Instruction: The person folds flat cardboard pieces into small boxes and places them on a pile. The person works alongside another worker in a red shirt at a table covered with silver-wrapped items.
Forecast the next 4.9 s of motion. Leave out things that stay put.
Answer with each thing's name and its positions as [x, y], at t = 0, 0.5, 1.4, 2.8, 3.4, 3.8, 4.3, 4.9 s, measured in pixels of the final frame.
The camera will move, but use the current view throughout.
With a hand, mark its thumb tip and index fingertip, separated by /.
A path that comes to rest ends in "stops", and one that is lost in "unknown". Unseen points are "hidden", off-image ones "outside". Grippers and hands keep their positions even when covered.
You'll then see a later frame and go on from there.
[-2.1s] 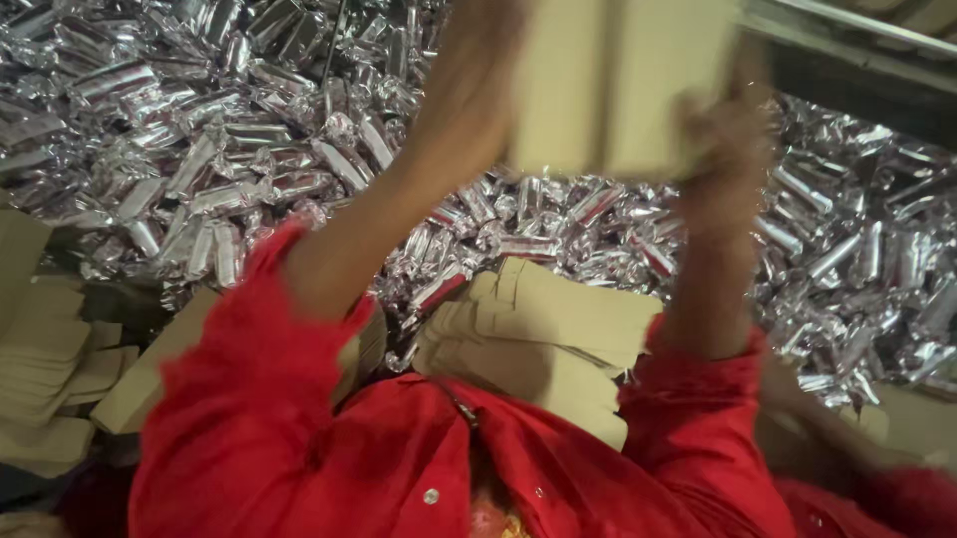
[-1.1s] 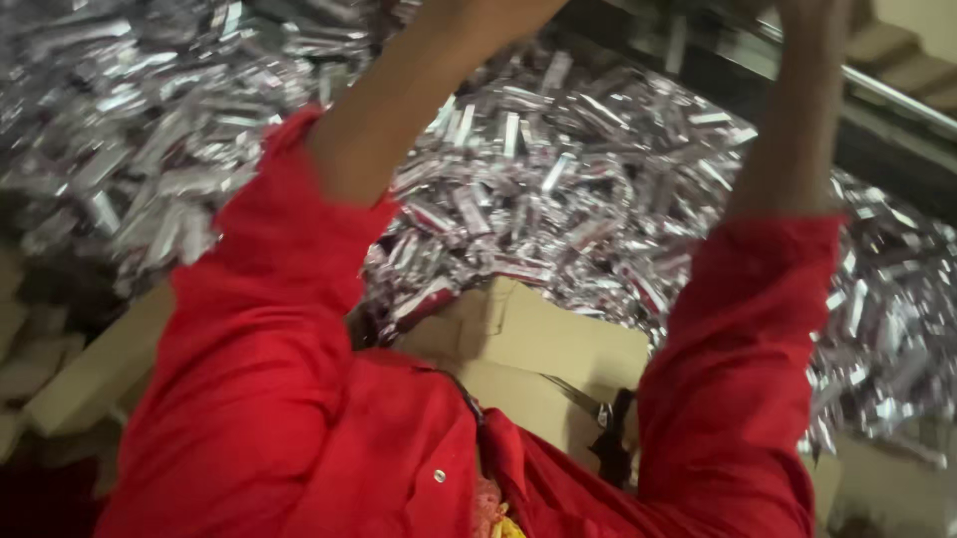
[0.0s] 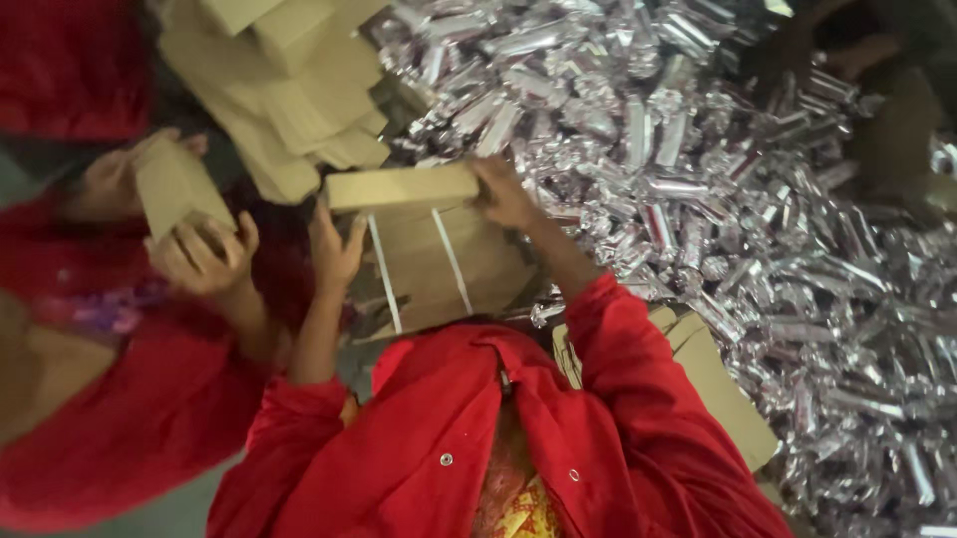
brown cardboard box: [401, 187] [863, 194] hidden hidden hidden hidden hidden hidden
brown cardboard folding box: [706, 405] [706, 405] [706, 405] [677, 257] [585, 267] [563, 302] [570, 286] [567, 304]
left hand: [367, 210]/[320, 177] [512, 238]/[516, 177] [525, 272]/[539, 246] [569, 355]/[600, 289] [565, 254]/[575, 233] [561, 290]/[571, 259] [569, 332]/[594, 251] [579, 344]/[618, 295]
right hand: [455, 200]/[450, 145] [834, 301]/[900, 340] unknown

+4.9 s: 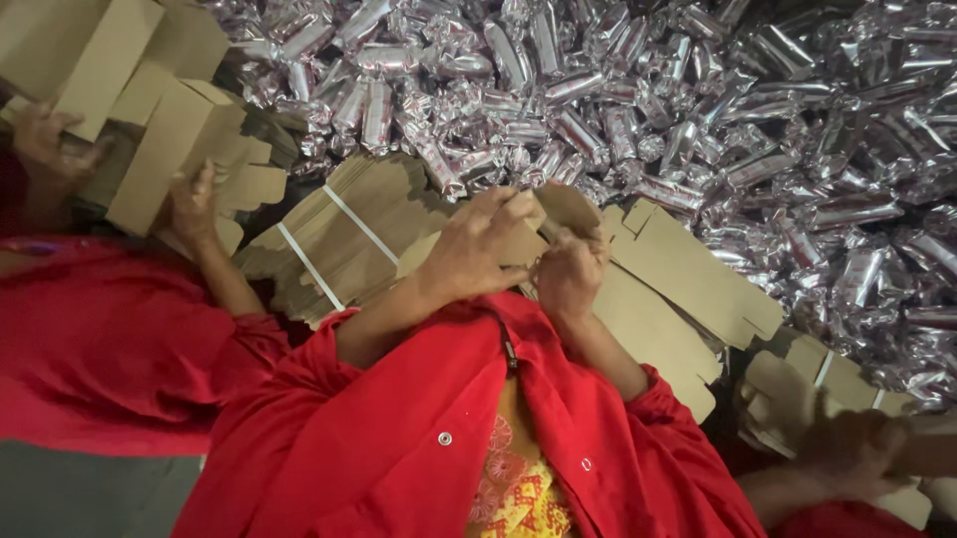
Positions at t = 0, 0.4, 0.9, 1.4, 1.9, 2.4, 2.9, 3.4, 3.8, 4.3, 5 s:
brown cardboard folding box: [501, 239] [506, 245] [528, 241] [560, 268] [429, 231] [440, 208] [482, 202] [472, 202] [434, 179] [450, 194] [441, 168]
handful of silver-wrapped packets: hidden hidden hidden hidden hidden hidden [662, 152] [554, 201] [444, 183] [470, 173] hidden
left hand: [529, 271]/[532, 205] [544, 271]/[551, 192] [550, 276]/[552, 181] [529, 335]/[558, 229] [455, 277]/[434, 198] [455, 261]/[432, 177] [481, 257]/[460, 171] [474, 255]/[464, 163] [454, 243]/[457, 169] [460, 249]/[459, 155] [476, 214]/[441, 173]
right hand: [562, 233]/[566, 190] [569, 230]/[574, 193] [584, 217]/[585, 201] [565, 191]/[563, 176] [560, 230]/[575, 197] [657, 191]/[661, 169] [650, 158]/[678, 115] [528, 184]/[545, 169] [460, 183]/[491, 187] [483, 196]/[483, 173] [486, 194]/[487, 165]

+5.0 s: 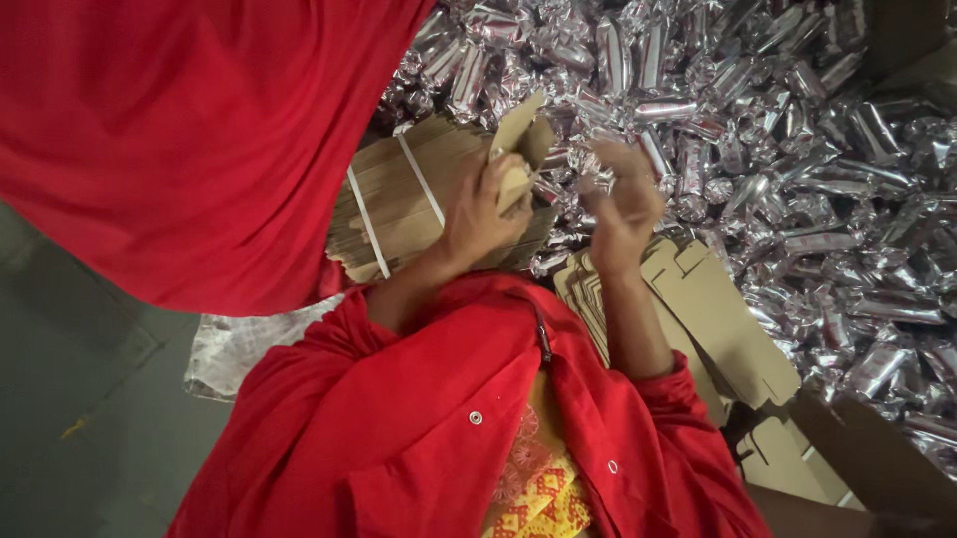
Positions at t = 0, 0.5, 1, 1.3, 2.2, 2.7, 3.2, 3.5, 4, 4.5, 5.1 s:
brown cardboard folding box: [516, 149] [534, 164] [533, 169] [533, 173] [525, 167] [528, 165] [536, 214] [480, 179] [446, 145] stops
brown cardboard folding box: [721, 323] [721, 323] [721, 323] [721, 323] [721, 323] [721, 323] [721, 323] [721, 323] [721, 323] [718, 322] [553, 171]
left hand: [535, 203]/[518, 154] [550, 219]/[520, 147] [534, 202]/[522, 137] [541, 201]/[513, 141] [542, 177]/[516, 119] [533, 197]/[509, 131] [483, 241]/[485, 179] [436, 214]/[425, 145] [435, 215]/[435, 167] [464, 251]/[478, 223] [525, 236]/[536, 218]
right hand: [564, 187]/[574, 160] [542, 181]/[525, 167] [532, 183]/[541, 142] [535, 190]/[546, 153] [540, 180]/[539, 153] [515, 183]/[520, 165] [577, 223]/[596, 213] [546, 221]/[579, 193] [525, 246]/[541, 215] [668, 332]/[700, 285] [537, 250]/[543, 239]

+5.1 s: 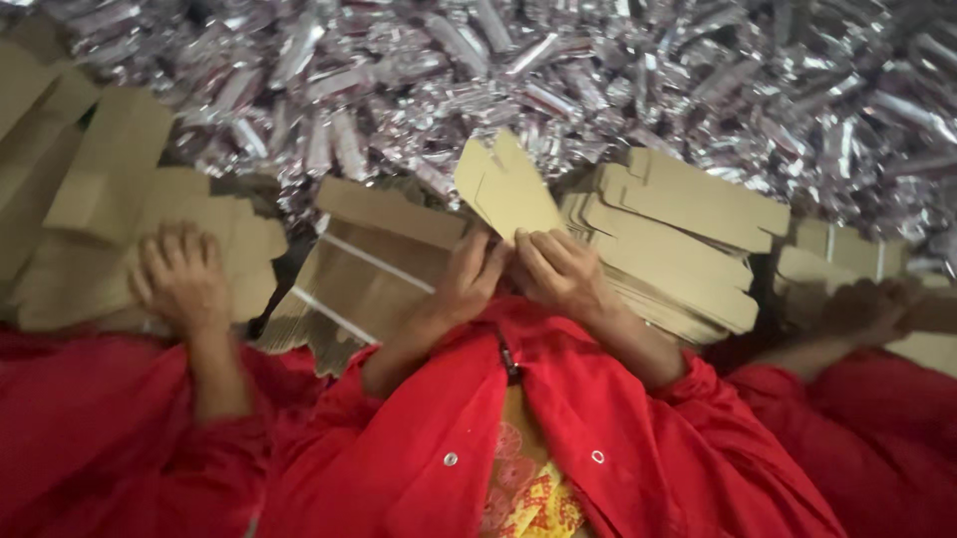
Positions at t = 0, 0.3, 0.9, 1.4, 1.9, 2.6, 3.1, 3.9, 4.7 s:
brown cardboard folding box: [508, 194] [507, 223] [447, 278] [447, 262] [478, 264] [466, 276] [471, 285] [596, 200] [450, 287]
left hand: [503, 243]/[500, 220] [487, 224]/[481, 207] [466, 240]/[464, 206] [506, 270]/[466, 197] [522, 294]/[509, 232] [512, 285]/[492, 218] [516, 283]/[489, 219] [520, 333]/[497, 227] [467, 333]/[449, 255]
right hand: [523, 250]/[523, 239] [535, 230]/[525, 198] [512, 226]/[505, 200] [547, 196]/[541, 184] [532, 235]/[509, 207] [519, 250]/[516, 213] [507, 267]/[515, 258] [664, 93]/[656, 97] [508, 170]/[493, 139]

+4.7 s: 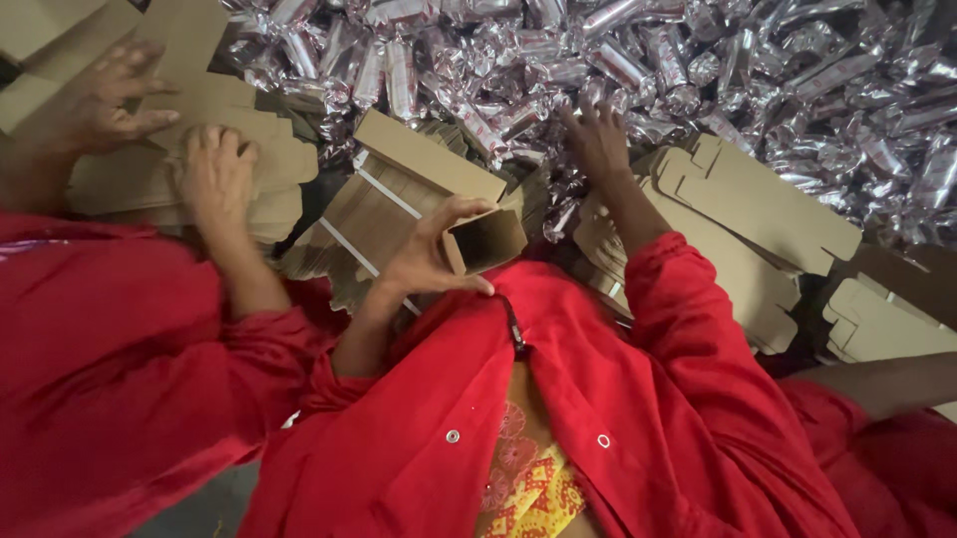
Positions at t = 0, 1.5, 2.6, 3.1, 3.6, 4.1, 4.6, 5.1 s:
brown cardboard folding box: [486, 239] [491, 176] [500, 163] [505, 174] [481, 158] [483, 165] [494, 169] [484, 153]
handful of silver-wrapped packets: hidden [598, 186] [594, 135] [579, 197] [481, 180] [468, 191] hidden hidden
left hand: [491, 292]/[489, 209] [495, 233]/[478, 150] [504, 229]/[492, 152] [505, 238]/[496, 157] [491, 228]/[474, 146] [489, 239]/[485, 155] [508, 219]/[471, 154] [507, 190]/[477, 166]
right hand: [565, 133]/[556, 97] [618, 196]/[600, 204] [573, 138]/[599, 63] [559, 164]/[578, 121] [476, 199]/[516, 183] [489, 219]/[484, 197] [481, 214]/[485, 201] [525, 189]/[526, 144]

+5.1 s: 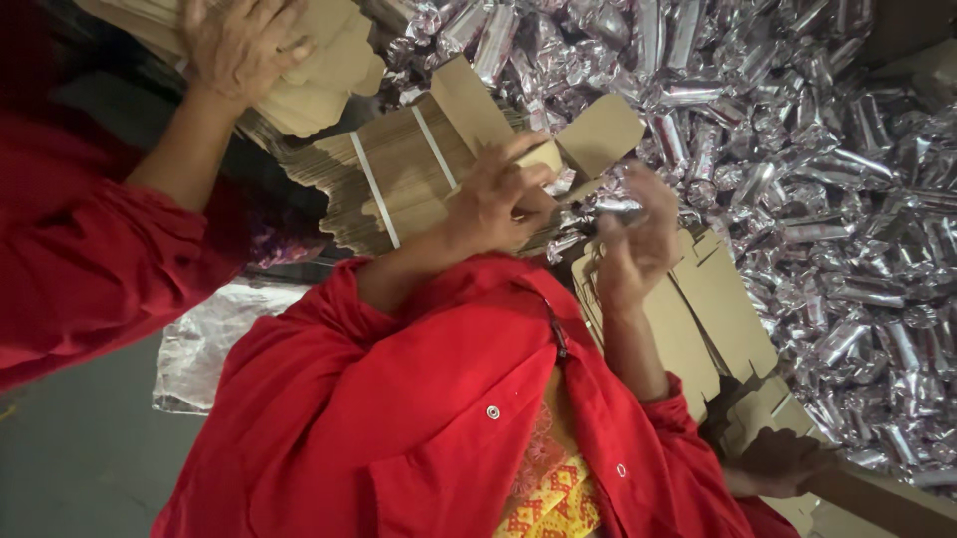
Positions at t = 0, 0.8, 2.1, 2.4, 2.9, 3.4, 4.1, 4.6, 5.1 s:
brown cardboard folding box: [556, 161] [535, 191] [530, 194] [548, 201] [925, 195] [740, 142] [435, 152] [432, 164] [432, 164]
left hand: [553, 204]/[551, 170] [571, 226]/[560, 144] [558, 238]/[561, 162] [521, 237]/[521, 158] [457, 186]/[439, 139] [458, 188]/[441, 145] [416, 163]/[376, 116] [413, 167]/[380, 121] [403, 168]/[371, 122]
right hand: [588, 213]/[612, 175] [578, 206]/[588, 165] [554, 211]/[575, 194] [589, 218]/[615, 199] [910, 284]/outside [783, 211]/[861, 213] [462, 204]/[485, 185] [619, 218]/[630, 196] [636, 287]/[682, 229]

